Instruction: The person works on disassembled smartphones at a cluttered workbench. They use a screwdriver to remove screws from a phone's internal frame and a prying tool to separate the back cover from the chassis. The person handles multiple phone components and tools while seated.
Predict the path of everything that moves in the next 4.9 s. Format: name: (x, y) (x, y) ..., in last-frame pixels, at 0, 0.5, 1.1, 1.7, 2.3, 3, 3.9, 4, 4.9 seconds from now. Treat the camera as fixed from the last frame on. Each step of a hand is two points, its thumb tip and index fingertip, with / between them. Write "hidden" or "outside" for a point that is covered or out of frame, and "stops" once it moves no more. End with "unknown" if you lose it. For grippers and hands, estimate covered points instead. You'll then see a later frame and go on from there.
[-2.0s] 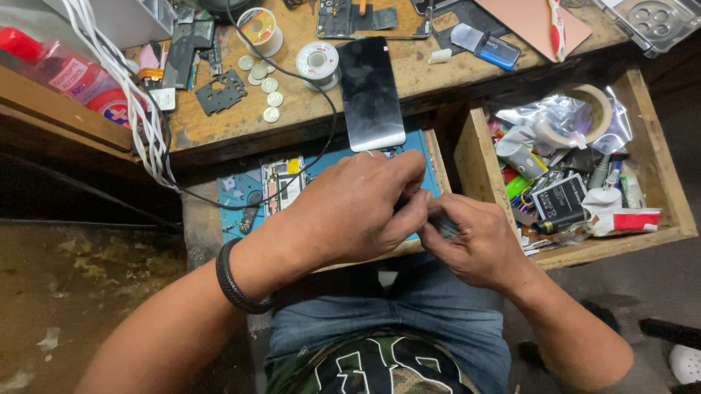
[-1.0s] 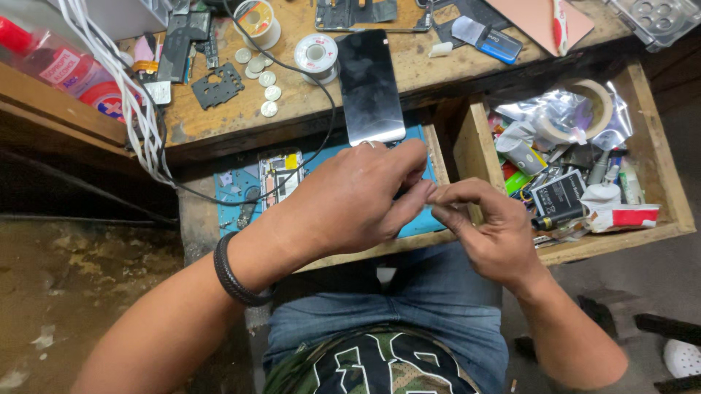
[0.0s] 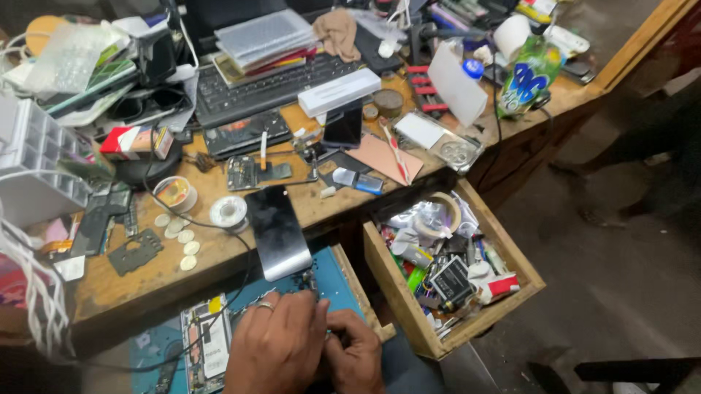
black smartphone body: hidden hidden hidden (314, 320) (315, 314) (314, 315) (313, 330) (312, 337) (301, 337)
thin translucent prying card: (340, 335) (347, 342) (357, 322) (368, 301) (362, 321) (360, 326) (352, 339) (347, 346) (345, 316)
left hand: (324, 312)/(305, 320) (322, 306)/(305, 317) (326, 315)/(311, 319) (311, 304)/(304, 285) (323, 305)/(305, 290) (327, 306)/(308, 298) (329, 320)/(309, 313) (328, 324)/(306, 321) (313, 330)/(300, 317)
right hand: (328, 338)/(324, 331) (328, 334)/(329, 323) (408, 249)/(408, 245) (360, 309)/(354, 297) (345, 330)/(347, 320) (342, 333)/(346, 324) (339, 350)/(349, 342) (337, 349)/(349, 343) (335, 329)/(333, 312)

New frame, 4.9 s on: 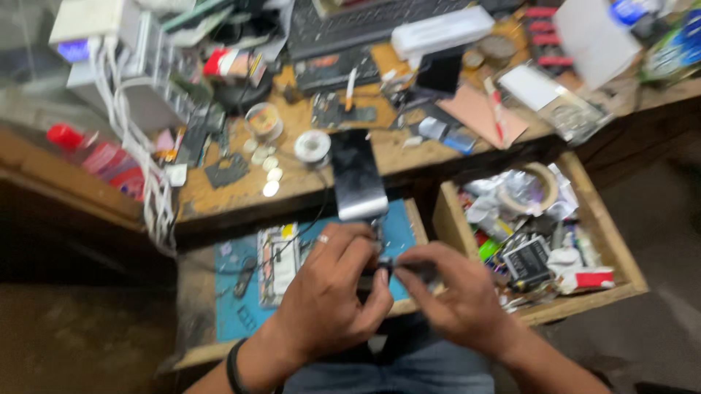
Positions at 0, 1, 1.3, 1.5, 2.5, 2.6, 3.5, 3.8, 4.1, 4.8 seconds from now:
black smartphone body: (370, 278) (371, 262) (371, 264) (373, 267) (386, 263) (386, 264) (385, 270) (384, 270) (382, 266) (358, 268)
thin translucent prying card: (414, 269) (412, 271) (413, 275) (417, 271) (422, 293) (422, 293) (430, 283) (433, 280) (436, 276) hidden
left hand: (383, 274)/(373, 259) (398, 280)/(350, 254) (396, 280)/(357, 249) (390, 283)/(361, 253) (403, 259)/(384, 251) (403, 259)/(384, 252) (399, 265)/(385, 260) (397, 267)/(380, 263) (352, 257)/(342, 264) (314, 260)/(308, 260)
right hand: (401, 279)/(403, 263) (418, 275)/(406, 258) (411, 273)/(407, 256) (404, 274)/(400, 257) (402, 296)/(407, 283) (400, 297)/(406, 284) (393, 306)/(397, 292) (391, 307)/(395, 293) (434, 286)/(439, 277) (424, 269)/(418, 263)

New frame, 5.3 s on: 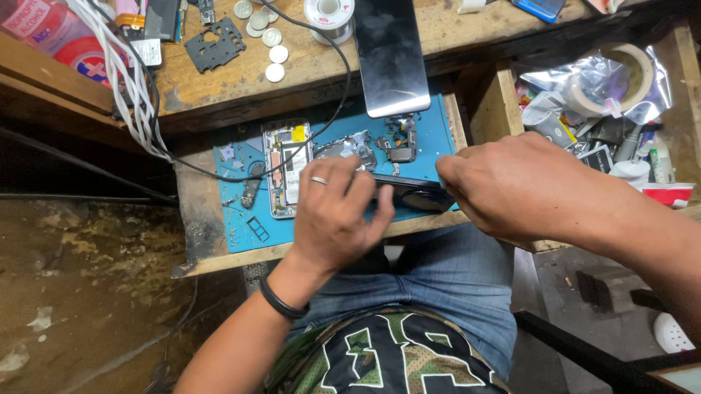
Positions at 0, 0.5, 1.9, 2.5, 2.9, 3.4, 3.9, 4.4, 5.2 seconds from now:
black smartphone body: (400, 187) (411, 190) (385, 190) (386, 191) (391, 190) (385, 192) (436, 171) (389, 171) (390, 173)
phone back cover with dotted lining: (405, 197) (419, 200) (384, 198) (386, 198) (390, 197) (384, 198) (436, 187) (392, 192) (384, 204)
thin translucent prying card: hidden hidden (480, 196) (483, 204) (469, 204) (465, 206) (503, 165) (437, 169) (428, 201)
left hand: (387, 190)/(367, 183) (408, 201)/(392, 180) (447, 214)/(429, 189) (437, 217)/(427, 190) (437, 213)/(444, 195) (439, 214)/(437, 200) (431, 184)/(408, 169) (382, 157)/(347, 164) (374, 176)/(351, 162)
right hand: (451, 190)/(463, 184) (445, 190)/(463, 183) (467, 205)/(471, 188) (466, 212)/(469, 200) (460, 217)/(466, 209) (458, 217)/(461, 208) (497, 185)/(515, 164) (433, 189)/(442, 176) (415, 203)/(421, 197)

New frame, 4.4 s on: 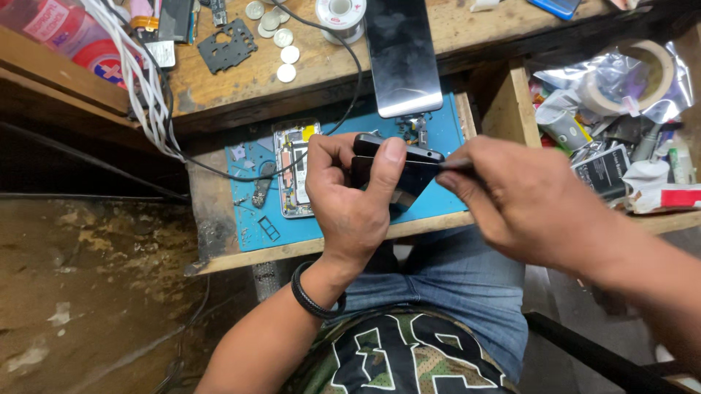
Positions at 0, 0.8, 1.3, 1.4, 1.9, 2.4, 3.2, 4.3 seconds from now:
black smartphone body: (401, 166) (400, 168) (402, 164) (401, 165) (392, 156) (397, 167) (434, 207) (415, 219)
phone back cover with dotted lining: (403, 188) (394, 200) (398, 200) (398, 201) (458, 191) (559, 185) (551, 214) (486, 281)
thin translucent prying card: (455, 164) (439, 199) (609, 154) (638, 150) stops
left hand: (394, 152)/(358, 159) (385, 171)/(362, 157) (388, 177)/(366, 150) (388, 176)/(366, 144) (371, 166)/(355, 139) (375, 168)/(364, 137) (452, 241)/(462, 176) (455, 320)/(463, 269)
right hand: (445, 185)/(455, 173) (426, 199)/(432, 193) (590, 142)/(636, 111) (557, 169)/(604, 142) (463, 197)/(471, 188) (631, 173)/(542, 156) (603, 202)/(559, 183) (510, 271)/(513, 272)

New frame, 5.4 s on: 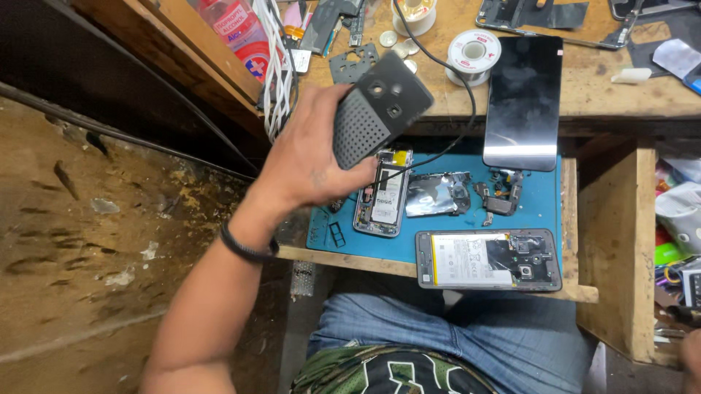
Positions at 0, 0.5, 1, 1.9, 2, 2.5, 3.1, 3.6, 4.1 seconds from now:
black smartphone body: (489, 259) (489, 259) (489, 259) (489, 259) (490, 254) (481, 254) (471, 259) (453, 259) (450, 259)
phone back cover with dotted lining: (376, 113) (375, 109) (390, 95) (358, 86) stops
left hand: (372, 165)/(348, 87) (357, 147)/(364, 74) (381, 129)/(385, 54) (454, 270)/(468, 220) (469, 287)/(488, 238) (471, 288)/(493, 240) (464, 289)/(487, 243) (445, 286)/(462, 242) (442, 286)/(462, 246)

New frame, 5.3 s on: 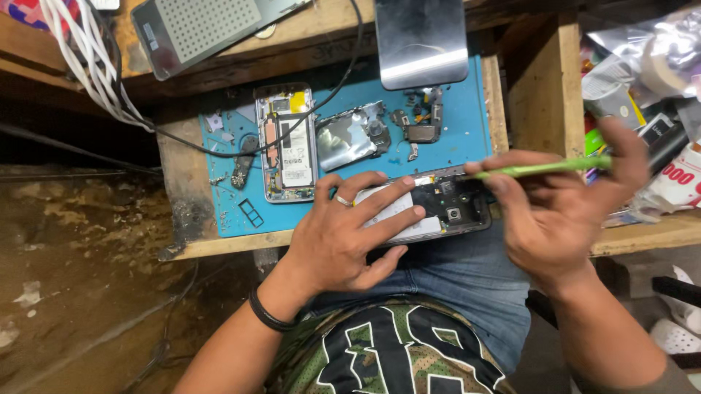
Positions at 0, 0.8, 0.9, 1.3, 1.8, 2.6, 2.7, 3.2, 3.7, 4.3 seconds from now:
black smartphone body: (422, 210) (410, 210) (408, 210) (398, 214) (396, 217) (409, 203) stops
green precision screwdriver: (542, 167) (461, 174) (469, 171) (470, 169) (458, 183) (481, 158) (466, 164) (497, 160) (486, 159) (489, 186)
left hand: (398, 250)/(420, 209) (396, 251)/(416, 212) (396, 251)/(415, 213) (398, 255)/(414, 212) (421, 197)/(423, 178) (422, 182)/(422, 166) (422, 182)/(422, 167) (423, 181)/(426, 168) (420, 183)/(423, 168) (420, 181)/(413, 177)
right hand: (502, 175)/(593, 125) (445, 187)/(470, 147) (452, 186)/(464, 144) (457, 180)/(465, 139) (452, 186)/(466, 141) (457, 178)/(495, 120) (461, 176)/(499, 117) (477, 166)/(530, 126) (468, 165)/(517, 127) (473, 190)/(518, 153)

